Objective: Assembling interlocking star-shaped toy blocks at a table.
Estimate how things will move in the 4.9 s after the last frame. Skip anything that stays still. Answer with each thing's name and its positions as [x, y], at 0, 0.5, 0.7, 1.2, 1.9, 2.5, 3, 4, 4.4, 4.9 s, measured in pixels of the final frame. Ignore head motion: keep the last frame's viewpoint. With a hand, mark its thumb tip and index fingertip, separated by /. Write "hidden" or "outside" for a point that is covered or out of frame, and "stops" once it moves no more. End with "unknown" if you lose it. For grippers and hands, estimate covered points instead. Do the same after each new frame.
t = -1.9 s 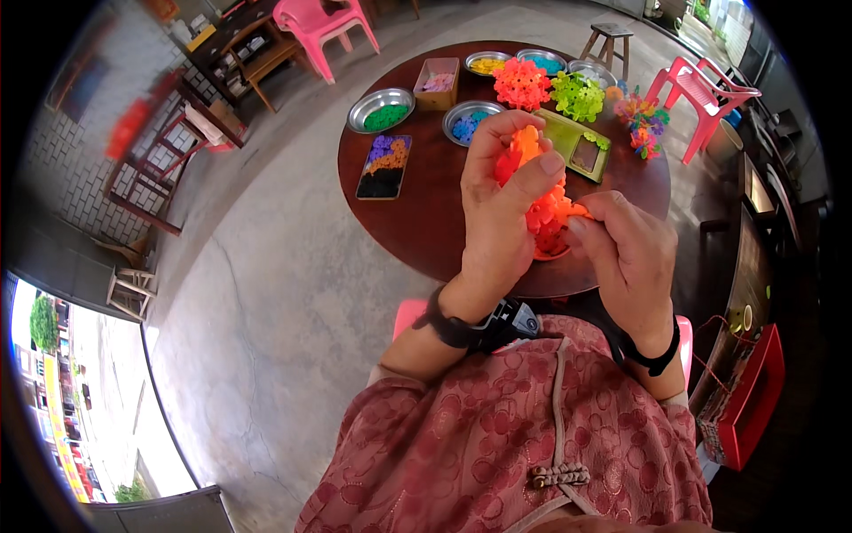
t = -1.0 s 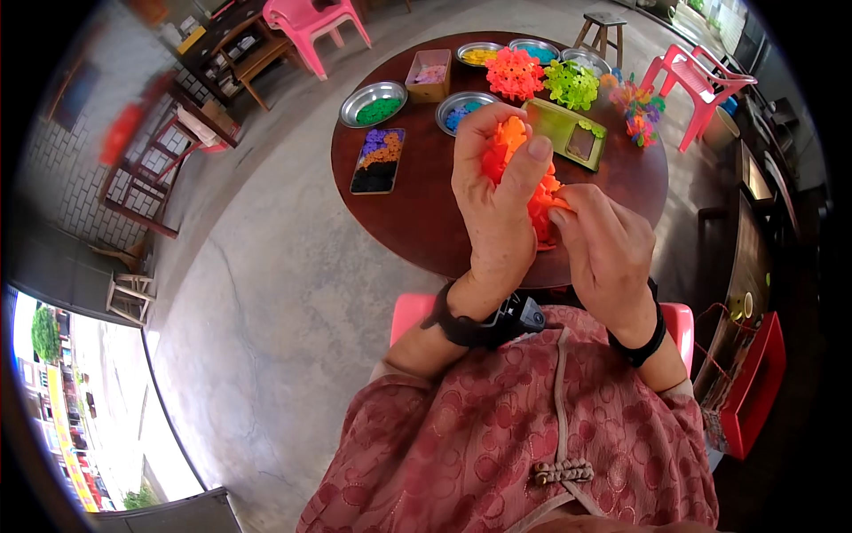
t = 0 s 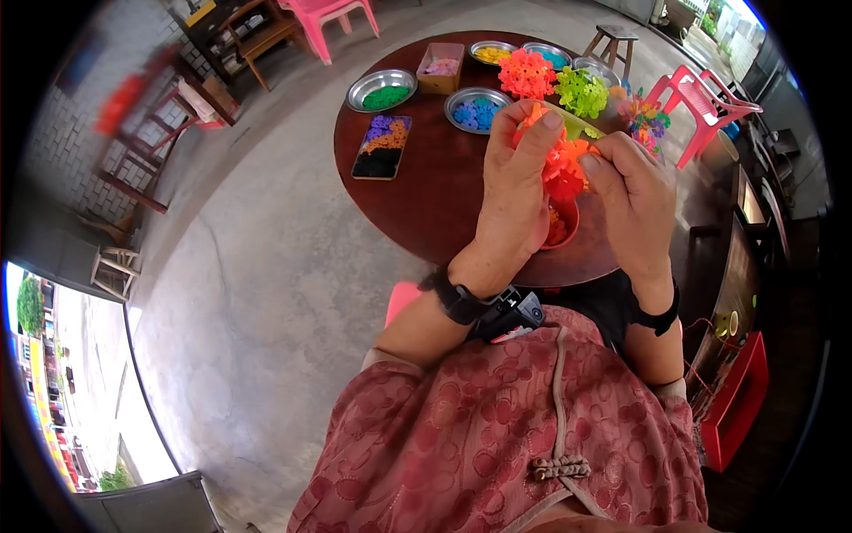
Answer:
orange and red star-block assembly: [558, 157] [564, 153] [575, 161] [524, 140] [543, 150] [543, 151] [568, 170] [572, 187] [572, 168] [553, 163]
orange star-shaped block: [578, 153] [611, 161] [622, 164] [648, 172] [588, 180] [600, 187] [604, 200] [574, 209] [583, 206] [586, 193]
left hand: [538, 107]/[546, 106] [584, 135]/[554, 105] [589, 144]/[561, 113] [511, 99]/[508, 90] [553, 116]/[537, 102] [530, 110]/[533, 96] [523, 150]/[574, 98] [481, 210]/[575, 117] [523, 158]/[567, 87] [565, 139]/[557, 96]
right hand: [584, 156]/[595, 149] [593, 165]/[601, 157] [609, 183]/[620, 180] [674, 152]/[660, 154] [596, 187]/[604, 180] [606, 196]/[616, 192] [607, 211]/[622, 203] [582, 220]/[600, 211] [587, 215]/[604, 206] [591, 202]/[605, 195]

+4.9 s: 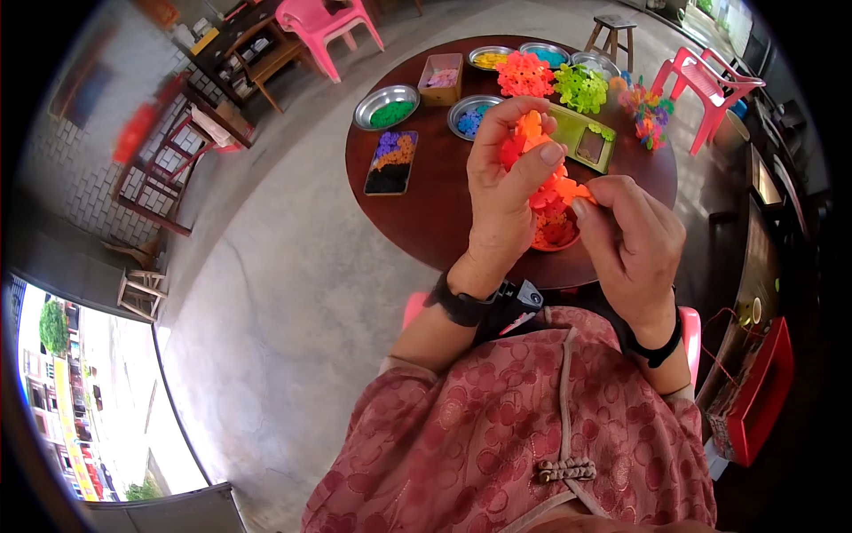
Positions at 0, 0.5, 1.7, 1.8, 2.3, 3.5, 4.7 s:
orange and red star-block assembly: [539, 167] [550, 167] [529, 152] [512, 143] [501, 151] [502, 132] [536, 181]
orange star-shaped block: [575, 192] [585, 174] [553, 164] [534, 147] hidden hidden hidden
orange star-shaped block: hidden hidden hidden hidden hidden [566, 178] [603, 222]
left hand: [547, 141]/[539, 99] [540, 124]/[542, 106] [514, 111]/[516, 95] [476, 100]/[482, 81] [461, 98]/[484, 85] [443, 99]/[481, 85] [506, 168]/[503, 73]
right hand: [582, 200]/[594, 193] [583, 185]/[592, 182] [586, 160]/[590, 156] [574, 164]/[574, 161] [540, 205]/[540, 206] [565, 180]/[572, 181] [603, 221]/[610, 199]

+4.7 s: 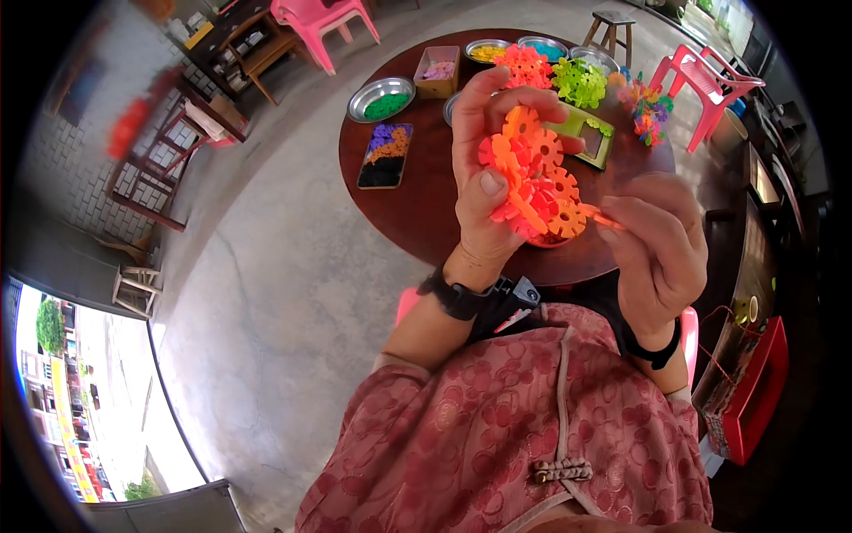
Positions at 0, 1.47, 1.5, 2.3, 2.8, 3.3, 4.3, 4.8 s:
orange and red star-block assembly: [535, 177] [535, 167] [536, 167] [550, 166] [528, 152] [561, 132] [570, 150] [584, 167]
orange star-shaped block: [604, 220] [581, 199] [579, 199] [570, 193] hidden hidden hidden hidden
left hand: [505, 163]/[502, 65] [501, 124]/[509, 79] [501, 122]/[509, 80] [522, 126]/[541, 107] [485, 104]/[530, 91] [515, 111]/[557, 104] [518, 115]/[569, 120] [537, 125]/[570, 138]
right hand: [604, 218]/[612, 197] [592, 203]/[602, 186] [591, 203]/[601, 187] [572, 202]/[586, 188] [552, 207]/[567, 135] [589, 171]/[593, 154] [585, 182]/[601, 126] [608, 198]/[611, 183]

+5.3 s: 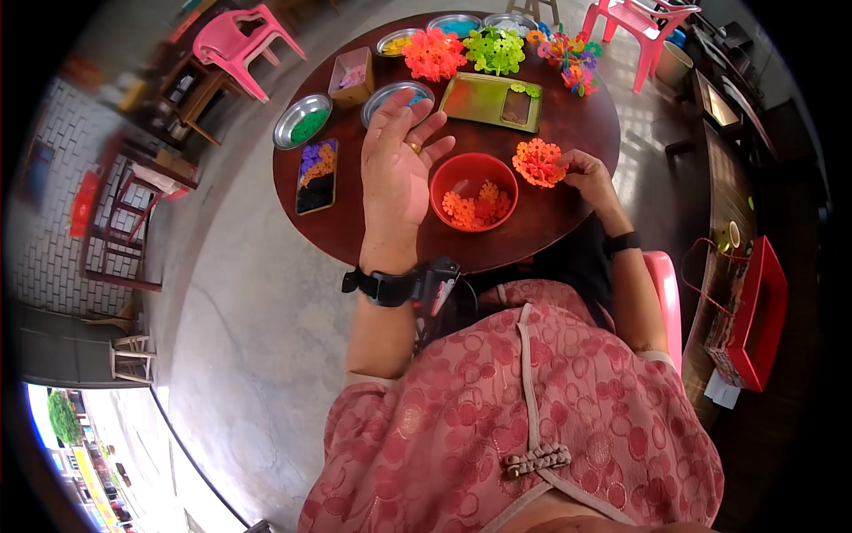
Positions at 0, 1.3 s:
orange and red star-block assembly: [539, 163] [474, 115]
left hand: [399, 104]/[409, 90] [477, 116]/[458, 76]
right hand: [563, 173]/[556, 161] [500, 97]/[485, 82]

